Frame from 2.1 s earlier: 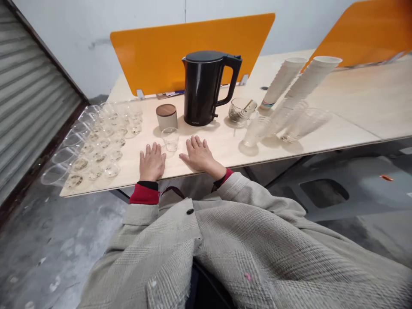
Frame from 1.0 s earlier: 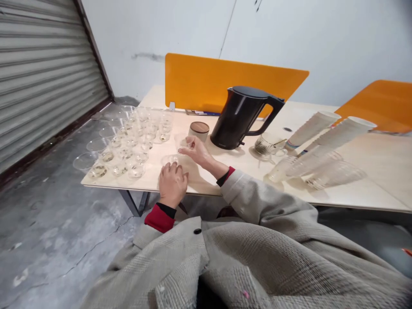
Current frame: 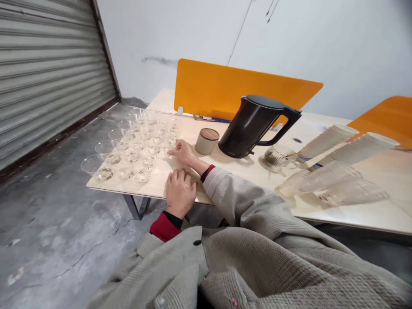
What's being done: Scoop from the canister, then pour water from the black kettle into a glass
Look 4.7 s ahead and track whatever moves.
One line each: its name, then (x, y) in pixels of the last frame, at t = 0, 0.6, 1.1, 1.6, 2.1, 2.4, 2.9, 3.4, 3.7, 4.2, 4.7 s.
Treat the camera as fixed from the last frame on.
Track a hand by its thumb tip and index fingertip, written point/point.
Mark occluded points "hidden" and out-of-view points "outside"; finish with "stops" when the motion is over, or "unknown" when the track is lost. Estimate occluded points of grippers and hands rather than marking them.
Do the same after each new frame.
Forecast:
clear plastic cup: hidden hidden (314, 176) (318, 176) (352, 157) (252, 158) (216, 163) (224, 161) stops
beige ceramic canister: (206, 143) (206, 143) (206, 143) (206, 143) (206, 143) (206, 143) (206, 143) (206, 143) (205, 140) (215, 142) (245, 175)
round wooden lid: (209, 134) (209, 134) (209, 134) (209, 134) (209, 134) (209, 134) (209, 134) (209, 134) (209, 131) (219, 133) (255, 166)
right hand: (168, 152)/(175, 148) (275, 168)/(271, 158) (304, 180)/(298, 181) (310, 177)/(306, 178) (335, 162)/(322, 164) (236, 160)/(232, 164) (207, 166)/(206, 170) (226, 141)/(225, 133) (206, 135)/(213, 123) (211, 139)/(218, 126) (241, 172)/(251, 152)

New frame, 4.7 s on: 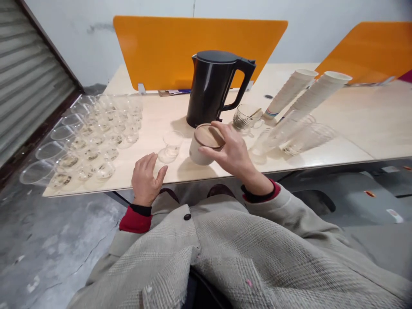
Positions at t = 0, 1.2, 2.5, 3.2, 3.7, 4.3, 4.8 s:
beige ceramic canister: (203, 149) (176, 162) (176, 162) (178, 163) stops
round wooden lid: (209, 136) (190, 138) (213, 144) stops
small gold spoon: (254, 114) (254, 114) (264, 104) (188, 156) (192, 152) (193, 142) (193, 143)
left hand: (166, 166)/(160, 155) (184, 173)/(165, 151) (174, 174)/(160, 147) (163, 163)/(161, 156) stops
right hand: (199, 146)/(206, 123) (183, 143)/(190, 129) (281, 97)/(269, 102) (191, 149)/(194, 158) (192, 140)/(197, 151) (202, 125)/(206, 136) (203, 128)/(206, 137)

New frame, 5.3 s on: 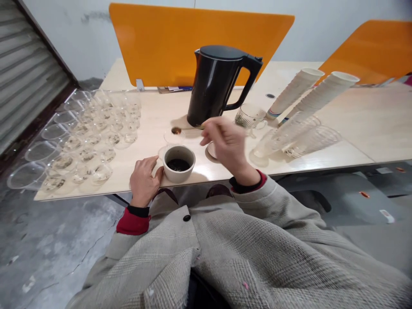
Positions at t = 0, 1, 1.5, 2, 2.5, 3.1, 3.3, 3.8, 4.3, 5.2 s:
beige ceramic canister: (179, 165) (177, 163) (178, 164) (178, 163) (174, 168) (175, 169) (182, 168) (175, 103) (167, 120) (168, 118)
round wooden lid: (212, 154) (212, 154) (212, 154) (218, 150) (178, 161) (176, 163) (187, 156) (173, 85) (164, 108) (168, 106)
small gold spoon: (192, 129) (236, 117) (249, 113) stops
left hand: (162, 165)/(159, 158) (161, 165)/(159, 157) (161, 167)/(158, 154) (186, 178)/(166, 150) (188, 179)/(169, 152) (187, 181)/(168, 151) (186, 185)/(171, 151) (164, 167)/(160, 157) (169, 170)/(163, 158) (163, 161)/(156, 144)

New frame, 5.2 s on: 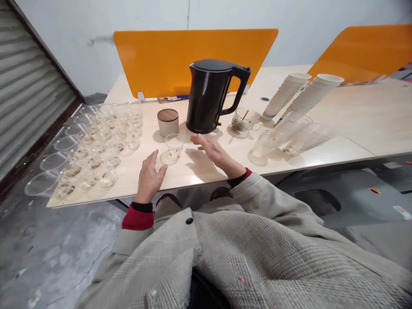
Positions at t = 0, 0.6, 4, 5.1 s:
black electric kettle: (208, 96) (208, 96) (230, 120) (231, 155)
left hand: (165, 165)/(158, 150) (169, 164)/(165, 146) (179, 160)/(174, 147) (217, 172)/(215, 162)
right hand: (197, 132)/(188, 138) (187, 144)/(180, 152) (267, 97)/(277, 113) (238, 98)/(247, 95)

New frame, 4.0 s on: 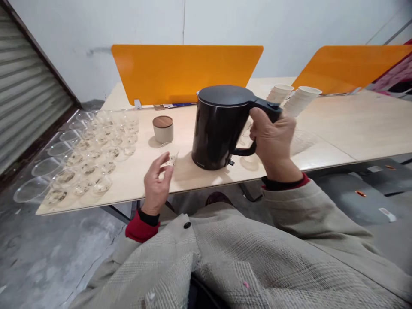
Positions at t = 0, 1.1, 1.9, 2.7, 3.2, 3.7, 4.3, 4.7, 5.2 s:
black electric kettle: (220, 127) (220, 161) (216, 158) (216, 156) (216, 156) (218, 156) (214, 139) (210, 120) (207, 104)
left hand: (173, 165)/(168, 153) (208, 177)/(208, 167) (204, 172)/(207, 168) (202, 170)/(206, 165) (202, 171)/(206, 164) (206, 172)/(208, 165) (207, 159)/(194, 144) (165, 168)/(156, 153) (158, 168)/(154, 161)
right hand: (252, 107)/(261, 121) (225, 108)/(233, 105) (212, 110)/(214, 108) (205, 108)/(210, 108) (208, 108)/(211, 106) (214, 108)/(218, 108) (246, 88)/(253, 97) unknown

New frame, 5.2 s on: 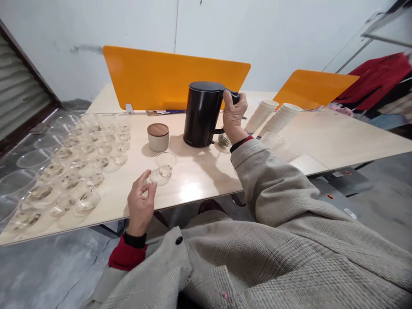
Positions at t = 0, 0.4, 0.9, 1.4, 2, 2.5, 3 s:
left hand: (155, 181)/(149, 172) (156, 181)/(150, 172) (155, 178)/(149, 169) (165, 173)/(154, 156) (165, 182)/(154, 159) (146, 167)/(137, 154) (152, 173)/(150, 162)
right hand: (228, 87)/(225, 95) (232, 90)/(228, 95) (229, 96)/(235, 87) (180, 160)/(178, 150) (177, 163)/(171, 157) (182, 160)/(181, 150) (175, 172)/(179, 159)

